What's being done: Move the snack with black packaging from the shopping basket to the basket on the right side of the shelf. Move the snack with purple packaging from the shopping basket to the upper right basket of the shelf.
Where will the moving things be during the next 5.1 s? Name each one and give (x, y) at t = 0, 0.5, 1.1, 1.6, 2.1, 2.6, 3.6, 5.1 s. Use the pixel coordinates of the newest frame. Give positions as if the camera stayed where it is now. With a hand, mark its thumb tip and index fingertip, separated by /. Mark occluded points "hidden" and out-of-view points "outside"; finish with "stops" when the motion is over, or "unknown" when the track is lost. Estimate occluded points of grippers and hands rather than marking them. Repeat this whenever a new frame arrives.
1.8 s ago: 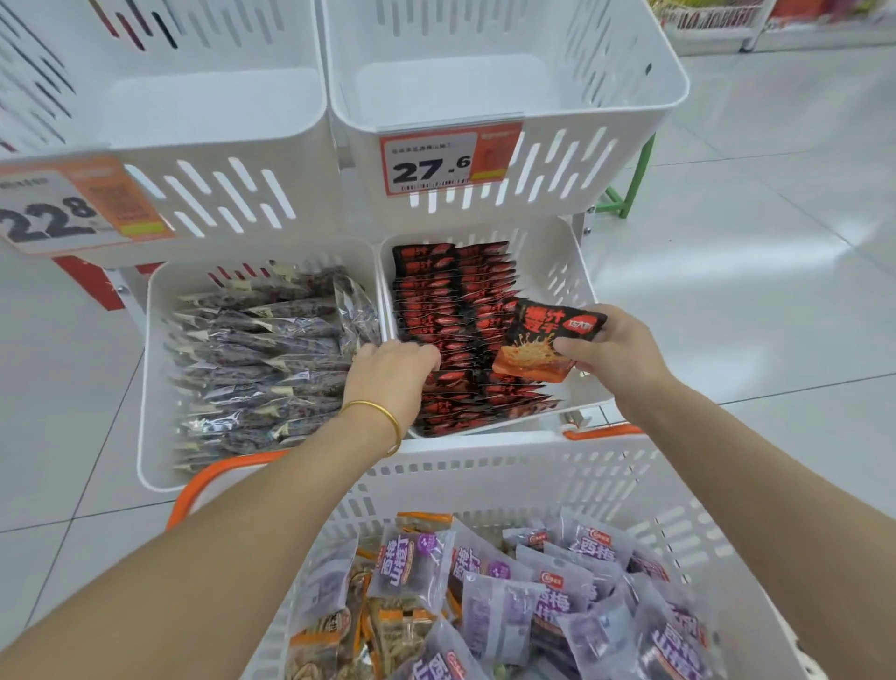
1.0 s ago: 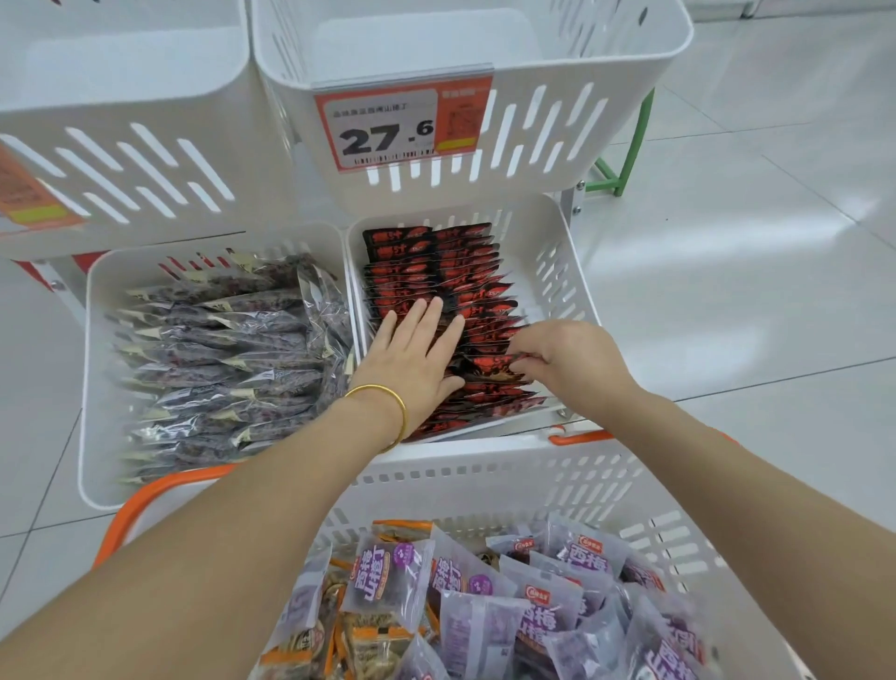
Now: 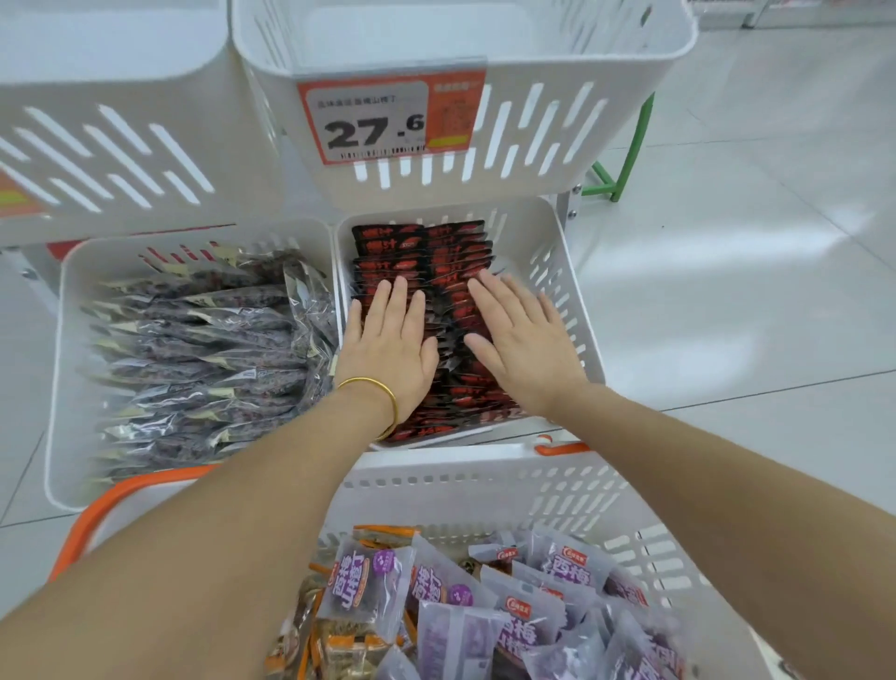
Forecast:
purple snack packet: hidden (377, 678) (377, 678) outside (313, 615) (278, 624) (221, 226) hidden
purple snack packet: hidden (443, 607) (443, 607) (454, 625) (414, 604) (392, 607) (360, 287) hidden
left hand: (429, 332)/(413, 283) (287, 532)/(290, 446) outside/(268, 585) outside/(323, 651) (277, 646)/(303, 629) (226, 661)/(238, 648) (240, 375)/(106, 80) (243, 398)/(247, 236)
right hand: (470, 329)/(474, 280) (516, 530)/(494, 469) outside/(425, 632) outside/(439, 642) outside outside/(364, 664) (54, 270)/(144, 140) (512, 303)/(454, 268)

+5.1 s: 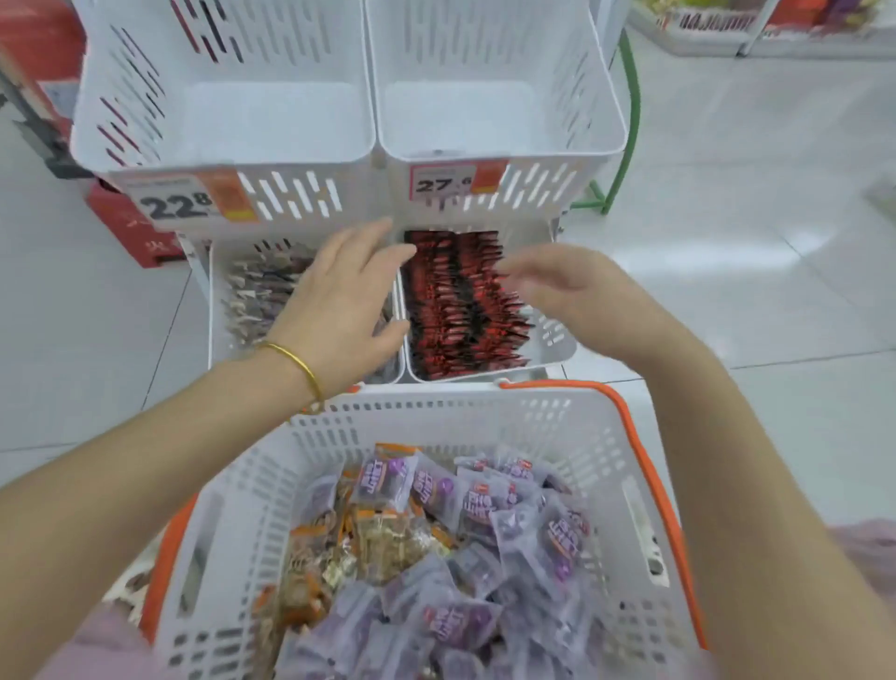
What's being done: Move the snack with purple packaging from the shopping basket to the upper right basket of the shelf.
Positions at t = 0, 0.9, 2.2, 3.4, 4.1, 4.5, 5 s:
purple snack packet: hidden hidden (426, 394) (403, 350) (452, 301) (464, 27) (432, 121)
purple snack packet: (553, 540) (554, 599) (505, 405) (453, 357) (466, 353) (468, 23) (431, 116)
left hand: (399, 320)/(399, 248) (437, 501)/(447, 435) (419, 408)/(425, 392) (413, 319)/(422, 310) (464, 357)/(413, 235) (425, 146)/(371, 43) (409, 198)/(376, 98)
right hand: (518, 283)/(494, 267) (548, 576)/(531, 527) (484, 345)/(484, 329) (466, 358)/(484, 337) (481, 374)/(452, 261) (483, 91)/(495, 16) (444, 138)/(426, 116)

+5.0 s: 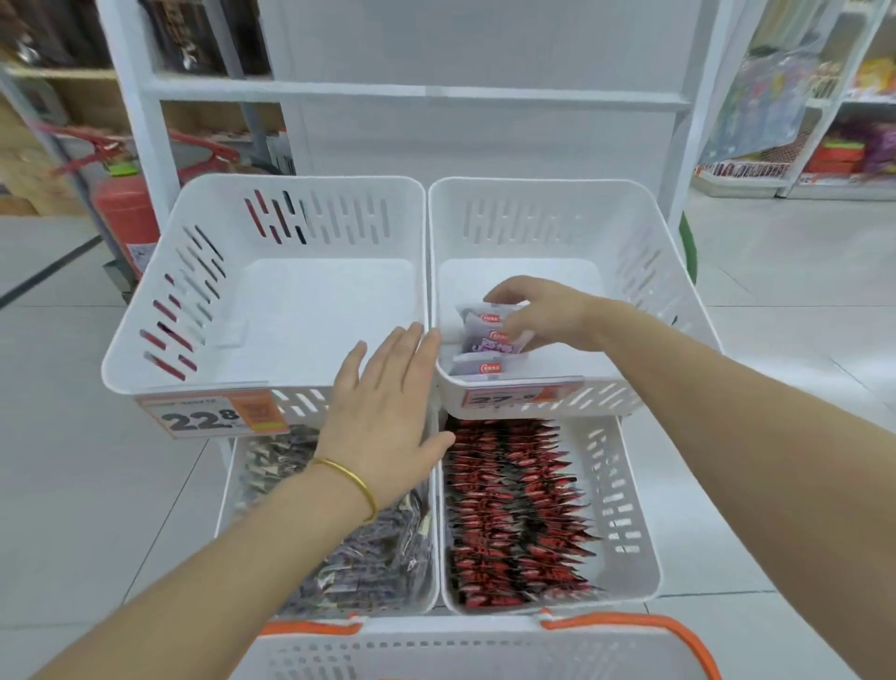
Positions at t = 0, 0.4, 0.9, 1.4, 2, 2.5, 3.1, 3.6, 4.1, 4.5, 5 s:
purple snack packet: (490, 322) (482, 318) (469, 320) (469, 317) (473, 326) (475, 323) (467, 328) (477, 320) stops
purple snack packet: (493, 338) (488, 332) (480, 339) (467, 344) (478, 345) stops
left hand: (460, 418)/(432, 314) (452, 419)/(435, 314) (452, 416)/(431, 310) (449, 420)/(432, 312) (448, 417)/(431, 311) (448, 419)/(431, 312) (448, 417)/(431, 311) (440, 416)/(432, 315) outside outside outside
right hand: (501, 333)/(482, 307) (505, 315)/(495, 303) (474, 322)/(481, 274) (465, 320)/(498, 283) (467, 328)/(474, 304) (486, 313)/(478, 306) (464, 307)/(462, 299) (503, 260)/(503, 277) outside outside outside

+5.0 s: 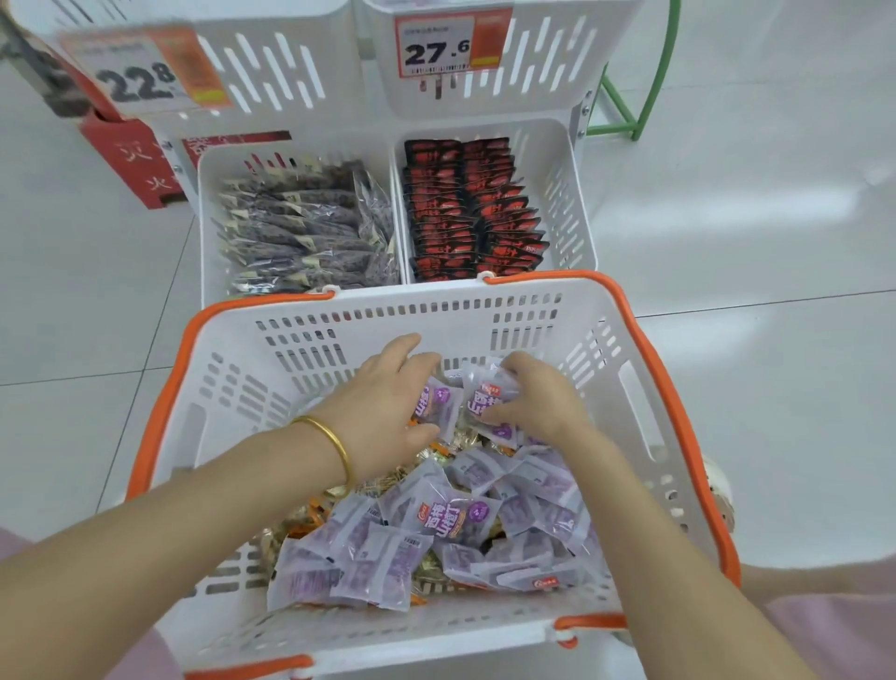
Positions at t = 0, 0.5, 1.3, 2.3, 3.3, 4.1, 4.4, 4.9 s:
small stack of purple snack packets: (487, 400) (426, 318) outside outside stops
purple snack packet: hidden hidden hidden hidden hidden (429, 220) (415, 205) (368, 172)
purple snack packet: hidden (553, 418) (553, 418) (553, 418) hidden (515, 235) (479, 256) (477, 183)
left hand: (445, 421)/(444, 342) (443, 378)/(430, 305) outside (398, 147)/(387, 105) (434, 402)/(439, 342) (418, 214)/(426, 225) (442, 223)/(435, 218) (387, 159)/(380, 169)
right hand: (481, 410)/(502, 370) (467, 278)/(454, 296) outside (509, 223)/(480, 195) (531, 403)/(535, 398) (484, 158)/(507, 146) (439, 169)/(464, 165) (483, 175)/(496, 142)

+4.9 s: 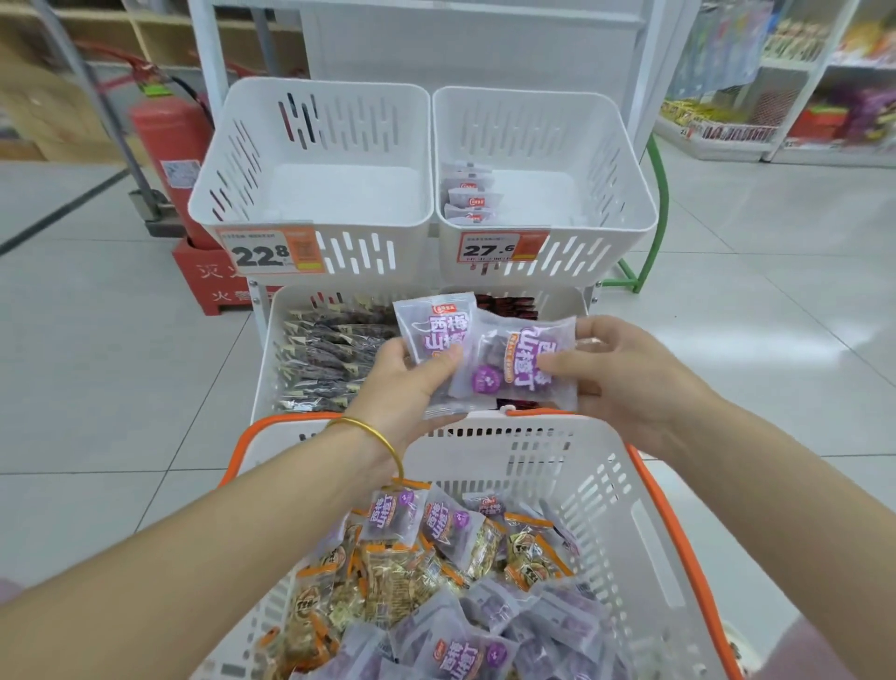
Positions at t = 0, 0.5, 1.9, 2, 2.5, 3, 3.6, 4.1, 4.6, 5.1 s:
purple snack packet: (435, 344) (467, 358) (464, 157) stops
purple snack packet: (522, 360) (502, 373) (462, 145) stops
purple snack packet: hidden hidden hidden hidden hidden hidden hidden (500, 455) (454, 410) (472, 395)
purple snack packet: hidden hidden hidden hidden hidden hidden (522, 512) (541, 489) (536, 457) (506, 414)
left hand: (457, 343)/(446, 344) (529, 400)/(492, 355) (469, 183)/(440, 151) (471, 180)/(445, 156) (471, 517)/(480, 468) (492, 558)/(502, 515) (487, 552)/(495, 509) (514, 490)/(489, 393) (455, 400)/(457, 392) (509, 434)/(493, 390)
right hand: (533, 365)/(544, 342) (503, 350)/(511, 315) (498, 130)/(485, 101) (528, 131)/(509, 87) (583, 537)/(572, 512) (526, 498)/(529, 493) (515, 510)/(511, 526) (509, 441)/(500, 431) (532, 419)/(530, 415) (498, 370)/(512, 355)

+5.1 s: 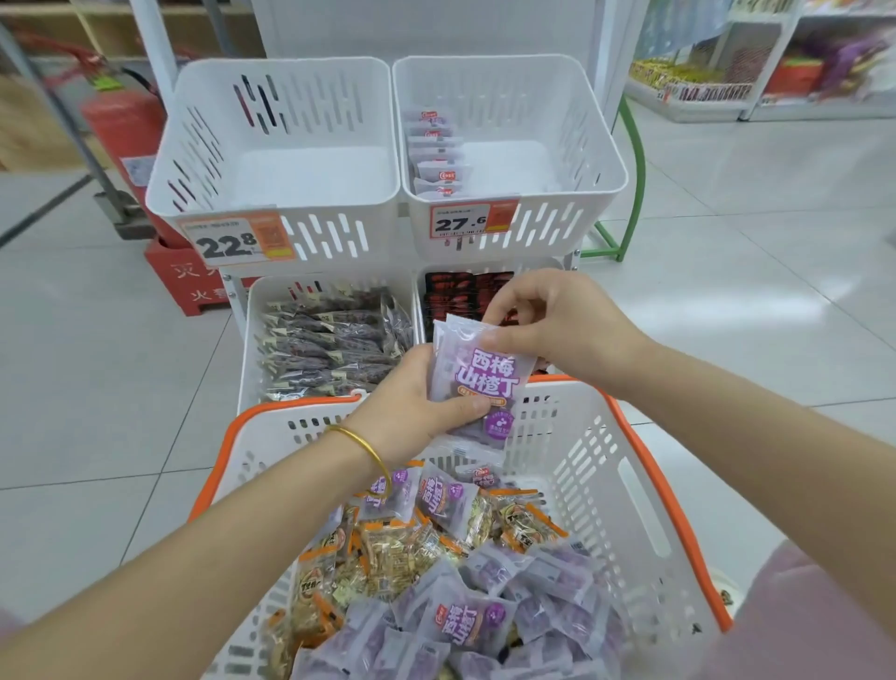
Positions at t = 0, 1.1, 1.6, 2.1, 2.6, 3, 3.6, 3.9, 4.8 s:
purple snack packet: (448, 367) (488, 206) hidden hidden hidden hidden hidden hidden hidden
purple snack packet: (483, 383) (499, 201) hidden hidden hidden hidden hidden hidden hidden
purple snack packet: hidden hidden hidden hidden hidden (400, 496) (436, 422) (438, 416) (523, 111)
purple snack packet: (444, 501) (444, 501) (444, 501) (444, 501) (456, 502) (443, 435) (533, 450) (493, 426) (542, 118)
left hand: (487, 403)/(470, 361) (460, 243)/(435, 151) (466, 411)/(458, 336) (417, 515)/(416, 449) (429, 526)/(427, 466) (428, 450)/(407, 471) (444, 417)/(435, 420) (444, 359)/(471, 403) (508, 198)/(464, 128)
right hand: (472, 339)/(484, 324) (509, 190)/(499, 207) (532, 347)/(512, 335) (447, 501)/(461, 474) (480, 492)/(484, 502) (468, 433)/(467, 445) (531, 430)/(522, 388) (488, 399)/(489, 373) (549, 136)/(545, 85)

